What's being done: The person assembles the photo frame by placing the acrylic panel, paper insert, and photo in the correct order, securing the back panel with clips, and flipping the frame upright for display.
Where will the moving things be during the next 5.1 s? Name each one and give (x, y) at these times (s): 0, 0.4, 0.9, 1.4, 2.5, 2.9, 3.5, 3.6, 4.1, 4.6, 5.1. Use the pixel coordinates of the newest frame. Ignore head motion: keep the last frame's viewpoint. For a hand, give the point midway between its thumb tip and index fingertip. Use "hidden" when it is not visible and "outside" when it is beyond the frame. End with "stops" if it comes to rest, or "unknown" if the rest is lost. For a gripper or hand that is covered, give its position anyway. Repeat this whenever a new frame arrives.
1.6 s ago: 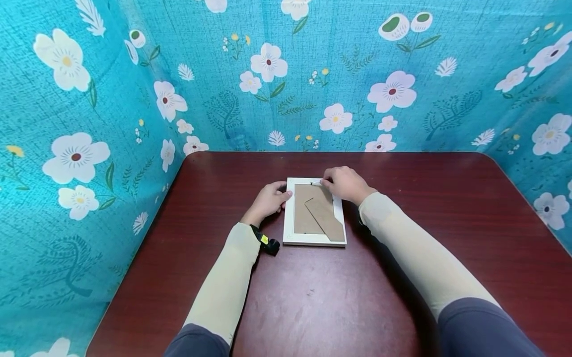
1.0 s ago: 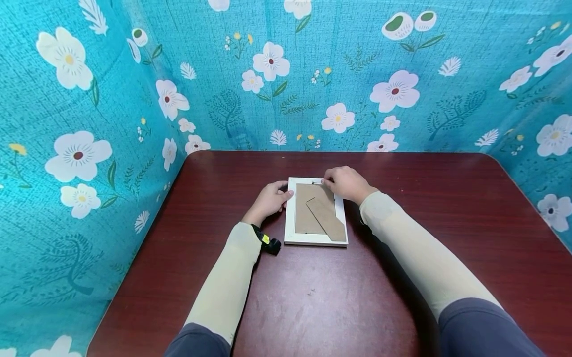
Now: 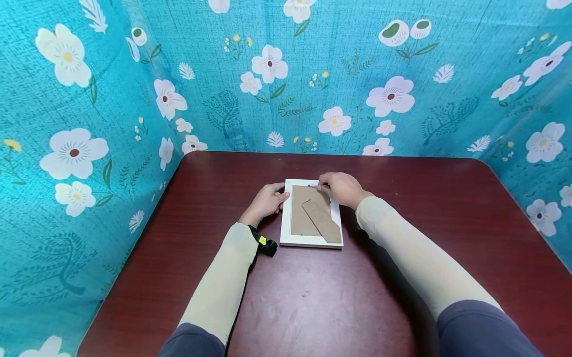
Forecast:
yellow and black screwdriver: (324, 188) (323, 189) (323, 190) (325, 191) (335, 195) (337, 200) (344, 208) (344, 208) (346, 215) (344, 219) (345, 222)
right hand: (324, 190) (325, 191) (325, 191) (325, 191) (332, 194) (334, 196) (339, 201) (340, 202) (341, 207) (339, 211) (338, 211)

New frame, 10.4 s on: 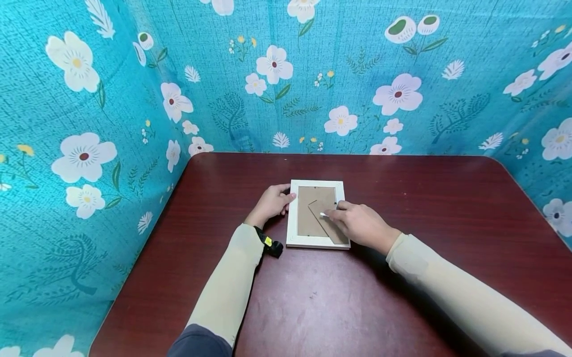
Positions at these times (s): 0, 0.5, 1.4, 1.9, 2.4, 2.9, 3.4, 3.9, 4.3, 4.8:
yellow and black screwdriver: (337, 222) (335, 225) (329, 231) (328, 235) stops
right hand: (334, 217) (331, 222) (326, 228) (329, 233) stops

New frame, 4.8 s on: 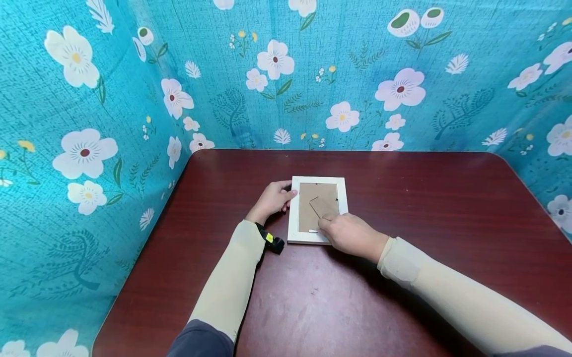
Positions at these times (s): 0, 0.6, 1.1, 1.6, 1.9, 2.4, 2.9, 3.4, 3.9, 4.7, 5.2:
yellow and black screwdriver: (327, 232) (326, 231) (326, 231) (326, 231) (327, 231) (326, 230) (326, 229) (322, 222) (321, 215) (317, 206) (316, 201)
right hand: (329, 231) (330, 231) (329, 231) (327, 232) (329, 231) (327, 230) (327, 228) (325, 221) (322, 212) (320, 204) (318, 198)

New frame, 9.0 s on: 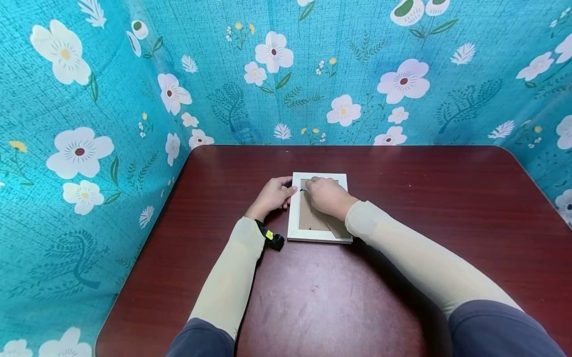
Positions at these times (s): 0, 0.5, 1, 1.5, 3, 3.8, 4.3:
yellow and black screwdriver: (314, 194) (314, 194) (321, 194) (344, 190) (393, 169) (409, 172) (412, 177)
right hand: (315, 191) (316, 190) (321, 190) (347, 184) (401, 172) (418, 177) (421, 180)

